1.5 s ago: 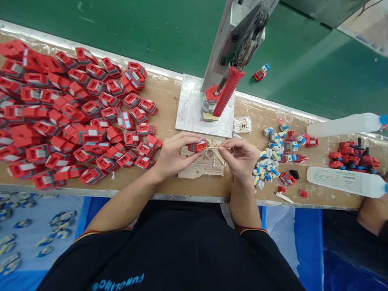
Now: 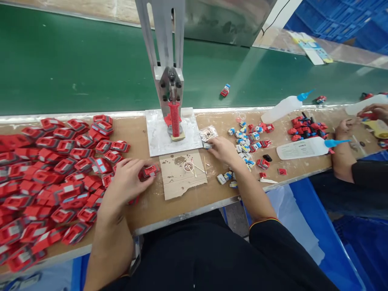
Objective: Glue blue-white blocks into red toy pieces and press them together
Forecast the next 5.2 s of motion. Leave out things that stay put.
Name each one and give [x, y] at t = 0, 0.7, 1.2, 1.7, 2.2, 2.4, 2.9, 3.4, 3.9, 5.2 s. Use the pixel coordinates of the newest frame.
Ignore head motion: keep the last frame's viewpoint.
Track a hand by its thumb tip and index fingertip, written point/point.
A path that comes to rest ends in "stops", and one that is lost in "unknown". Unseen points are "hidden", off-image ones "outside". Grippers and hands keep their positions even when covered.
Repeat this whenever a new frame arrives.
red toy piece with grey trim: [150, 171] [154, 176] [141, 181] [156, 197] [146, 195] [147, 198] [81, 187] [119, 154] [122, 159] [122, 159]
blue-white block with yellow patch: [208, 145] [162, 176] [125, 199] [155, 211] [146, 211] [149, 214] [68, 210] [121, 157] [116, 155] [116, 155]
red toy with blue-white block: [169, 123] [169, 123] [169, 123] [169, 123] [169, 123] [169, 123] [169, 123] [169, 123] [169, 123] [146, 143]
red press lever handle: [175, 119] [175, 119] [175, 119] [175, 119] [175, 119] [175, 119] [175, 119] [175, 119] [177, 118] outside
left hand: [152, 174]/[152, 170] [174, 178]/[170, 165] [177, 182]/[171, 168] [183, 211]/[170, 181] [181, 208]/[161, 175] [184, 207]/[167, 183] [154, 166]/[141, 149] [133, 142]/[141, 142] [135, 134]/[143, 130] [147, 147]/[149, 130]
right hand: [208, 150]/[206, 146] [183, 177]/[172, 166] [174, 183]/[156, 177] [179, 212]/[167, 177] [178, 202]/[166, 173] [179, 203]/[170, 174] [189, 181]/[192, 153] [190, 155]/[186, 139] [179, 150]/[170, 134] [167, 154]/[154, 118]

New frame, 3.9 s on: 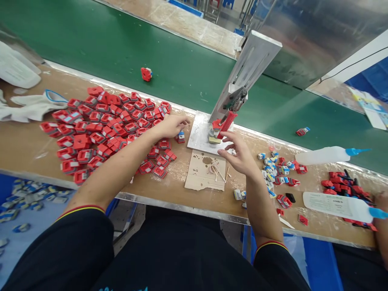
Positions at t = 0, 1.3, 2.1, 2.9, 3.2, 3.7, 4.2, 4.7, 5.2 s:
red toy with blue-white block: [216, 127] [202, 132] [219, 160] [221, 172] [224, 169] [220, 158] [218, 156] [263, 113] [268, 117]
red press lever handle: [227, 124] [282, 34] stops
left hand: [184, 125]/[189, 124] [202, 136]/[205, 125] [214, 178]/[219, 154] [225, 191]/[227, 169] [225, 192]/[226, 164] [213, 172]/[214, 156] [215, 151]/[208, 159] [179, 142]/[179, 134] [176, 143]/[182, 136]
right hand: [217, 150]/[216, 134] [221, 146]/[231, 117] [213, 179]/[220, 152] [219, 191]/[223, 163] [218, 190]/[227, 161] [215, 180]/[225, 150] [204, 173]/[206, 155] [246, 124]/[253, 120] [256, 114]/[267, 103]

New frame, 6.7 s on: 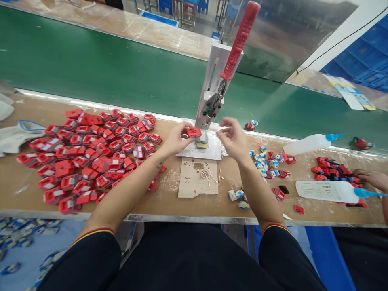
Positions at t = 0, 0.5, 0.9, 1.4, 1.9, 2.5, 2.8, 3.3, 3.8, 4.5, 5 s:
red toy piece with grey trim: [193, 132] [204, 130] stops
blue-white block with yellow patch: [196, 139] [203, 139] [203, 138] [204, 138] [202, 139] stops
red toy piece with grey trim: [156, 139] [156, 139] [156, 139] [156, 139] [156, 139] [156, 139] [156, 139] [156, 140] [166, 136] [189, 161] [195, 168]
thin wooden glue stick: [219, 176] [219, 176] [219, 176] [219, 176] [219, 176] [219, 176] [219, 176] [219, 176] [214, 174] [207, 172] [209, 165]
red press lever handle: [240, 41] [238, 71] [237, 95] [219, 132] [214, 134] [209, 131] stops
left hand: [195, 140]/[193, 131] [202, 137]/[202, 125] [204, 137]/[203, 127] [205, 136]/[203, 127] [205, 137]/[204, 128] [204, 138]/[203, 131] [204, 138]/[204, 129] [148, 143]/[157, 140] [172, 143]/[171, 132] [194, 168]/[188, 155] [201, 177]/[197, 164]

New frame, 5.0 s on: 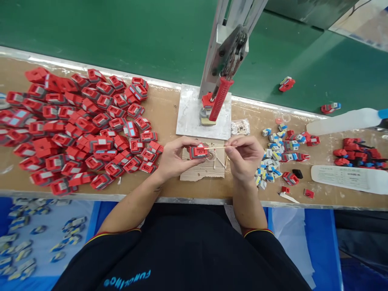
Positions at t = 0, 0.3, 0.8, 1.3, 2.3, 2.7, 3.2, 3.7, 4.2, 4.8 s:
red toy piece with grey trim: [198, 151] [199, 153] [198, 152] [196, 151] [193, 145] [193, 145] [198, 151] stops
thin wooden glue stick: [216, 148] [210, 149] [210, 149] [215, 149] [214, 153] [214, 153] [215, 153] [209, 155] [211, 153] [213, 152]
left hand: [206, 161]/[201, 145] [207, 162]/[202, 147] [206, 161]/[202, 146] [205, 159]/[200, 146] [200, 152]/[195, 143] [201, 152]/[196, 143] [207, 157]/[203, 149] [207, 156]/[204, 149] [205, 156]/[204, 148] [203, 154]/[203, 147]
right hand: [225, 146]/[231, 148] [218, 148]/[222, 150] [217, 148]/[222, 152] [221, 147]/[225, 150] [215, 151]/[215, 156] [215, 152]/[216, 156] [222, 151]/[227, 152] [215, 151]/[221, 153] stops

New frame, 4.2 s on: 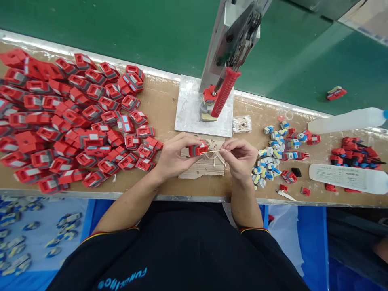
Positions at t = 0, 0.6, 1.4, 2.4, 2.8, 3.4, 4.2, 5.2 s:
red toy piece with grey trim: [198, 149] [198, 148] [198, 150] [193, 141] [199, 151] [192, 154] [188, 159] [217, 194]
blue-white block with yellow patch: hidden hidden hidden [242, 177] [249, 169] [225, 156] [201, 159] [213, 210]
thin wooden glue stick: [212, 151] [213, 150] [212, 151] [227, 156] stops
left hand: [206, 154]/[205, 146] [204, 152]/[204, 144] [204, 152]/[204, 145] [195, 151]/[188, 135] [201, 163]/[199, 143] [200, 166]/[195, 147] [199, 163]/[197, 148] [211, 212]/[219, 178]
right hand: [219, 149]/[225, 152] [219, 149]/[223, 153] [217, 151]/[220, 156] [241, 181]/[239, 172] [238, 172]/[243, 154] [215, 168]/[212, 142] [191, 166]/[198, 151] [203, 213]/[211, 171]

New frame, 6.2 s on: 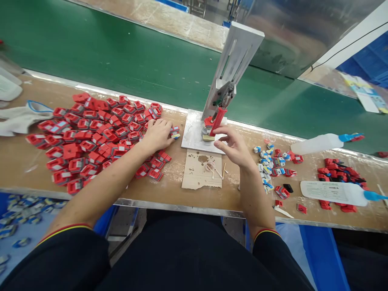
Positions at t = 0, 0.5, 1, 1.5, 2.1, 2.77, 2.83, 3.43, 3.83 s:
red toy piece with grey trim: [209, 121] [212, 120] [184, 113] [211, 153] [232, 158] [247, 155] [246, 155] [243, 117] [243, 118]
blue-white block with yellow patch: [207, 130] [210, 129] [189, 121] [209, 164] [235, 169] [251, 167] [251, 166] [246, 116] [246, 116]
red press lever handle: [218, 121] [238, 115] [254, 42] stops
left hand: [176, 139]/[175, 128] [209, 127]/[213, 118] [190, 120]/[188, 113] [209, 172]/[209, 142] [223, 178]/[223, 150] [171, 138]/[171, 123] [170, 138]/[169, 125] [175, 138]/[174, 132] [181, 132]/[175, 122]
right hand: [211, 142]/[210, 134] [246, 143]/[233, 116] [238, 107]/[259, 59] [201, 173]/[206, 150] [221, 184]/[228, 154] [236, 179]/[238, 155] [239, 175]/[242, 153] [242, 121]/[239, 115] [244, 121]/[239, 115]

